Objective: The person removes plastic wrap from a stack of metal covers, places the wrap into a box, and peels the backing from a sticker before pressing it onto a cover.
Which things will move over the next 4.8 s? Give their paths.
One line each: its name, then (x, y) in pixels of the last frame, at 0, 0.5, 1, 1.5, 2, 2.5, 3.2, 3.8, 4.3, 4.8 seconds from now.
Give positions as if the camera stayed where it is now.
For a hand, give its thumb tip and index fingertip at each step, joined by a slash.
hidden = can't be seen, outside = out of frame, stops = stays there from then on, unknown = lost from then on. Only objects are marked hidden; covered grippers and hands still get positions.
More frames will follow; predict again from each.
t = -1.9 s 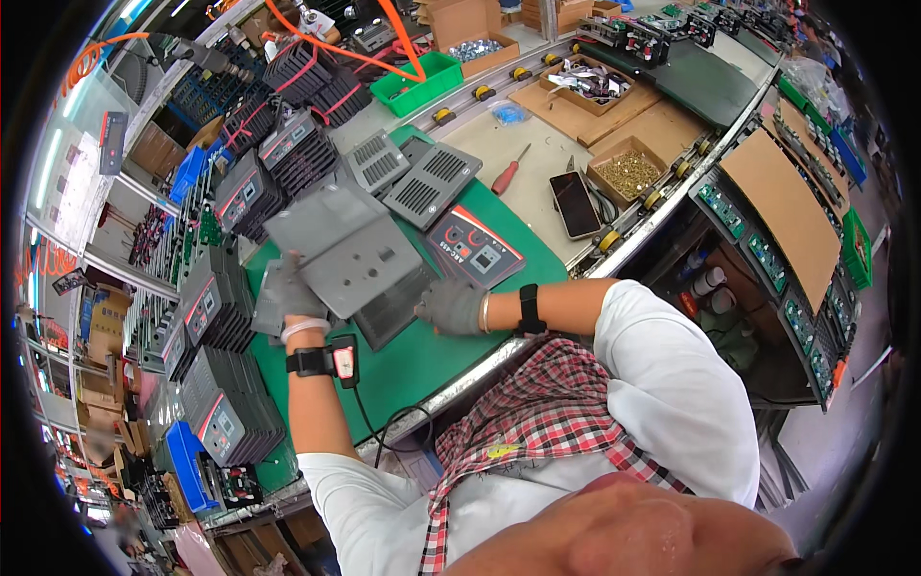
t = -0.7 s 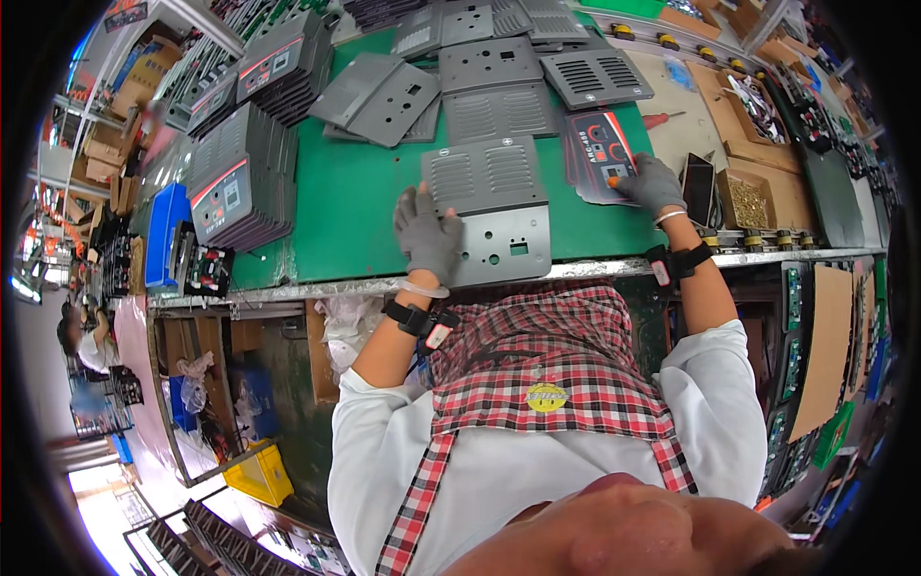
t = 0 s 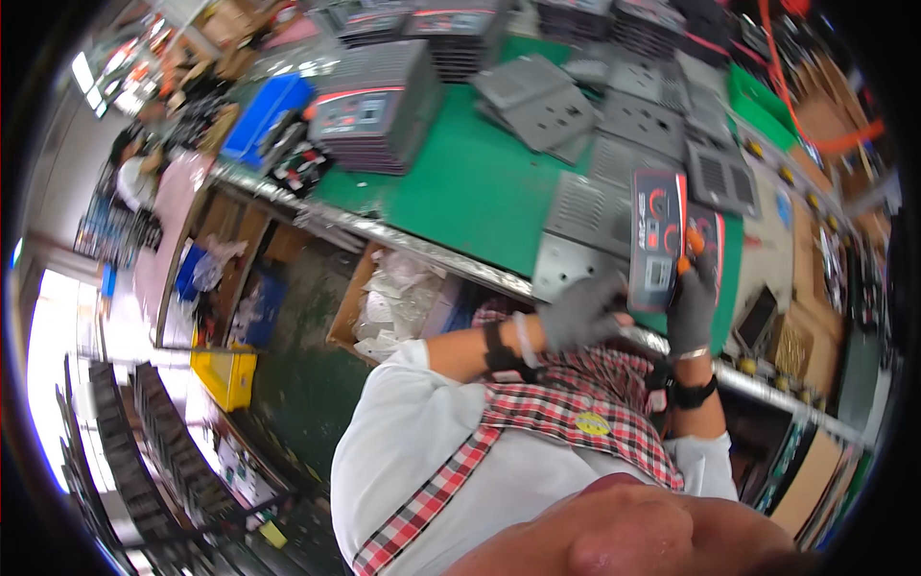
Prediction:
ARC-455 panel sticker: (658, 239) (595, 245) (583, 250) (583, 257) (607, 280) (614, 268) (586, 281) (584, 283) (614, 247) (626, 244)
white sticker backing paper: hidden (600, 238) (593, 241) (579, 250) (564, 248) (579, 243) (547, 259) (423, 243) (362, 324) (377, 283)
left hand: (632, 327)/(628, 295) (637, 333)/(624, 321) (637, 332)/(627, 320) (602, 324)/(600, 308) (535, 260)/(531, 252) (573, 310)/(577, 284) (567, 277)/(562, 265) (377, 245)/(387, 245) (338, 342)/(336, 343) (363, 290)/(355, 292)
right hand: (689, 261)/(687, 236) (646, 285)/(595, 292) (655, 277)/(586, 293) (598, 332)/(603, 302) (632, 314)/(590, 282) (590, 309)/(586, 263) (618, 327)/(606, 317) (639, 319)/(633, 299) (659, 295)/(656, 285) (668, 297)/(665, 286)

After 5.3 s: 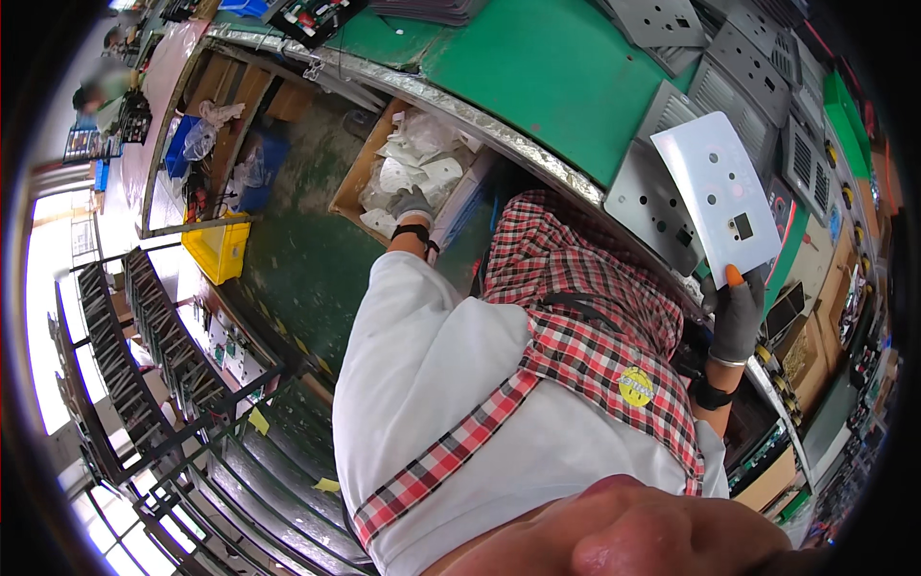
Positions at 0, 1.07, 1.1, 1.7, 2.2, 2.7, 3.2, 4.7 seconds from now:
ARC-455 panel sticker: (718, 196) (658, 240) (660, 230) (647, 214) stops
left hand: (421, 206)/(411, 187) (622, 189)/(630, 198) (621, 185)/(630, 194) (614, 169)/(596, 173) (615, 172)/(599, 174) (610, 170)/(594, 171) stops
right hand: (734, 265)/(728, 247) (721, 273)/(714, 246) (725, 271)/(715, 246) (695, 258)/(696, 259) (694, 259)/(696, 257) (697, 256)/(697, 261) (695, 256)/(697, 263) (692, 262)/(694, 262)

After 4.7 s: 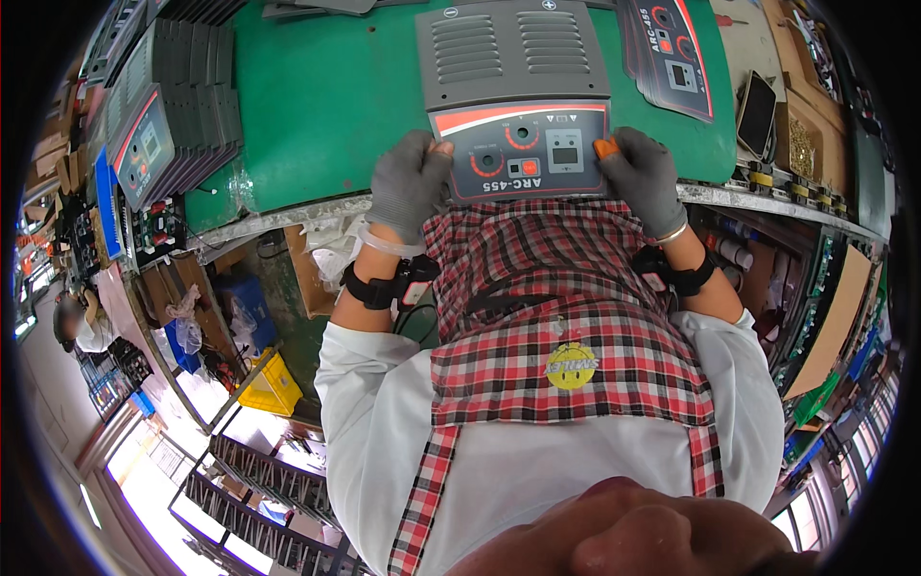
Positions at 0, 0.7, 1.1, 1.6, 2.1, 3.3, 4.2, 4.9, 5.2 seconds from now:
grey vented metal cover: (515, 96) (515, 96) (515, 96) (503, 108) (324, 121) stops
grey vented metal cover: outside outside outside outside outside (513, 83) (545, 62) stops
ARC-455 panel sticker: (521, 150) (522, 147) (522, 146) (515, 154) (341, 156) (328, 164) stops
ARC-455 panel sticker: (669, 55) (669, 55) (669, 55) (669, 55) (669, 55) (660, 45) (482, 110) (486, 94) (533, 169)
left hand: (446, 147)/(436, 162) (447, 141)/(435, 153) (449, 141)/(437, 154) (447, 134)/(416, 105) (273, 157)/(267, 157) (465, 109)/(417, 86) (554, 198)/(543, 191) (530, 196)/(518, 197) (488, 182)/(483, 185)
right hand: (605, 155)/(609, 151) (603, 149)/(612, 141) (598, 148)/(609, 145) (584, 149)/(596, 108) (525, 23)/outside (665, 55)/(691, 47) (526, 143)/(522, 200) (518, 142)/(480, 136) (547, 148)/(488, 162)

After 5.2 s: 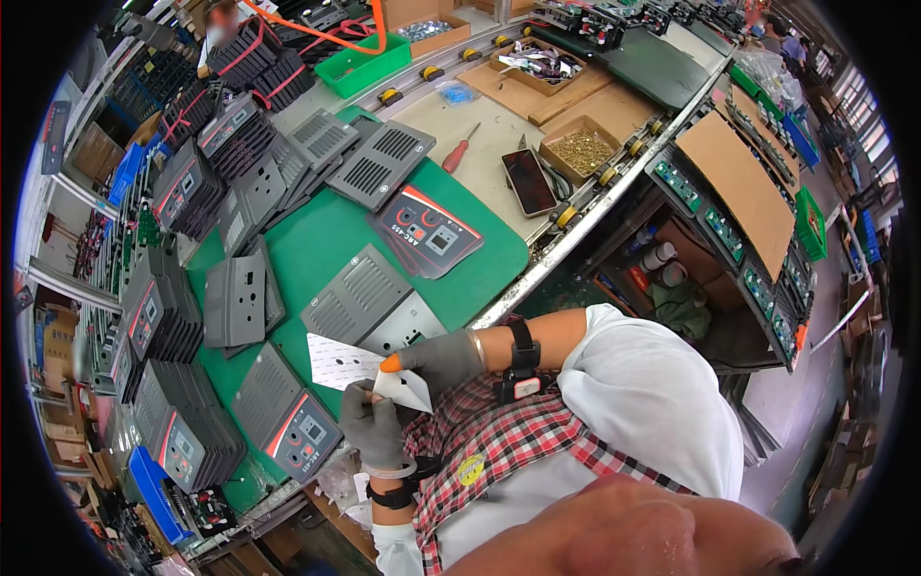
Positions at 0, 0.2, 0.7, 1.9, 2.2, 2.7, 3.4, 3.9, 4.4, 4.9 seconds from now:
ARC-455 panel sticker: (386, 377) (400, 375) (412, 366) (404, 369) (384, 364) (395, 348) (394, 342) (384, 339) stops
white sticker backing paper: (345, 366) (363, 373) (373, 373) (357, 365) (354, 370) (377, 379) (350, 371) (349, 365) (346, 364) (347, 381)
left hand: (378, 398)/(377, 402) (359, 402)/(359, 408) (361, 406)/(356, 407) (362, 392)/(359, 389) (358, 393)/(355, 390) (356, 389)/(361, 381) (396, 373)/(388, 368) (396, 368)/(388, 369) (397, 372)/(383, 371) (357, 395)/(359, 394)
right hand: (379, 363)/(367, 388) (392, 344)/(363, 379) (414, 349)/(391, 360) (395, 325)/(377, 368) (402, 359)/(370, 355) (414, 347)/(418, 355) (412, 360)/(412, 354) (412, 371)/(405, 352) (413, 375)/(399, 357) (410, 347)/(405, 345)

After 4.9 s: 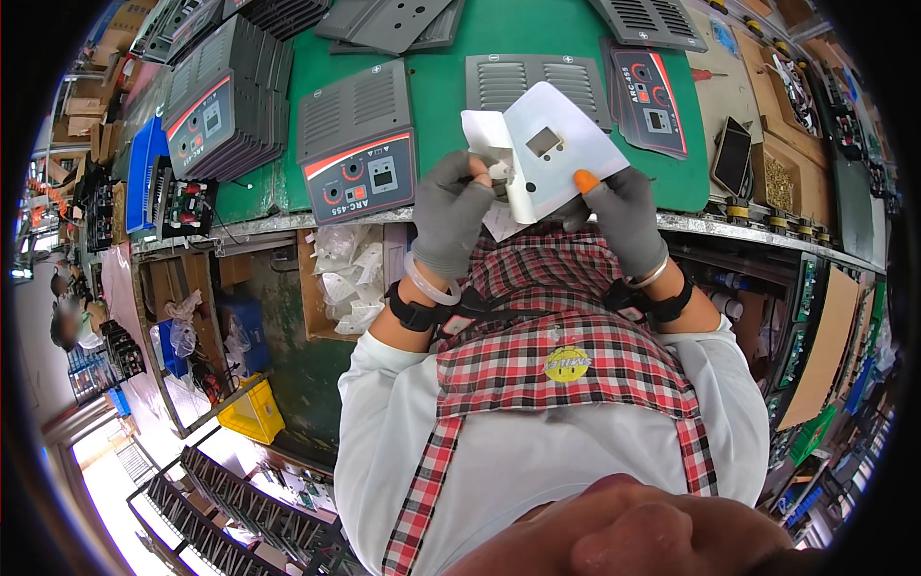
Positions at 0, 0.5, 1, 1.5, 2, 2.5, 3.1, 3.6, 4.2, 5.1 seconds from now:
ARC-455 panel sticker: (554, 151) (569, 142) (589, 121) (598, 118) (601, 107) (601, 104) (629, 115) (591, 142) (562, 155) (582, 142)
white sticker backing paper: (489, 156) (384, 220) (349, 312) (327, 327) (366, 301) hidden hidden hidden hidden hidden
cardboard box of paper and plastic scraps: (348, 279) (348, 279) (348, 279) (348, 279) (348, 279) (334, 291) (349, 294) (365, 283) stops
left hand: (487, 178)/(490, 178) (330, 236)/(343, 209) (326, 323)/(330, 326) (331, 342)/(333, 346) (381, 310)/(376, 315) (432, 301)/(426, 301) (381, 277)/(376, 278) (323, 334)/(304, 322) (318, 405)/(312, 372) (409, 305)/(377, 296)
right hand: (580, 180)/(567, 172) (632, 155)/(617, 155) (654, 136)/(635, 135) (653, 142)/(644, 142) (659, 137)/(648, 133) (662, 132)/(647, 133) (687, 138)/(672, 138) (654, 149)/(639, 147) (636, 152)/(617, 151) (650, 154)/(636, 149)

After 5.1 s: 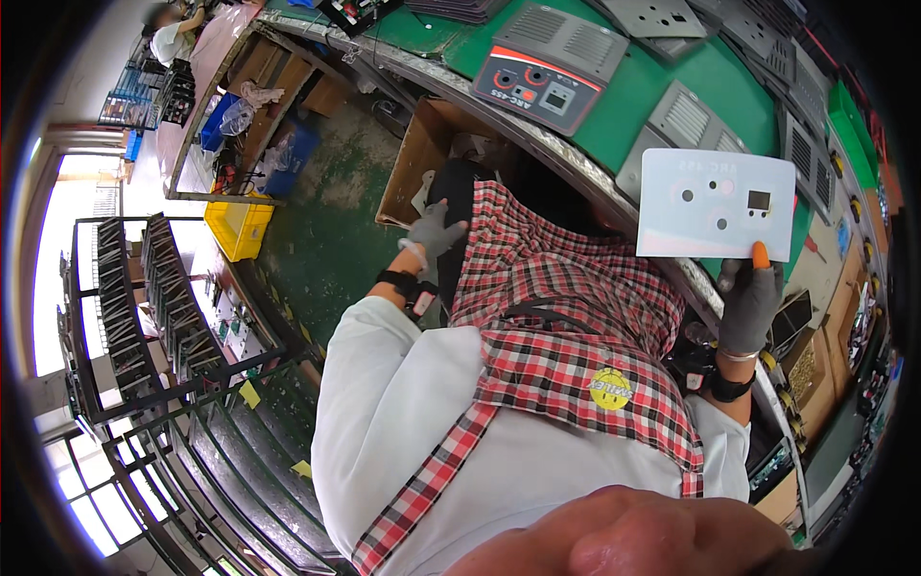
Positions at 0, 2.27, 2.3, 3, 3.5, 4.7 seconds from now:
ARC-455 panel sticker: (715, 204) (751, 242) (752, 241) (743, 223) (746, 224) (650, 267)
left hand: (463, 226)/(441, 200) (586, 136)/(581, 138) (587, 135)/(582, 137) (574, 120)/(571, 126) (532, 91)/(532, 100) (582, 200)/(578, 211)
right hand: (755, 251)/(747, 241) (756, 288)/(747, 270) (757, 288)/(748, 270) (751, 270)/(740, 255) (753, 271)/(744, 254) (689, 291)/(704, 260)

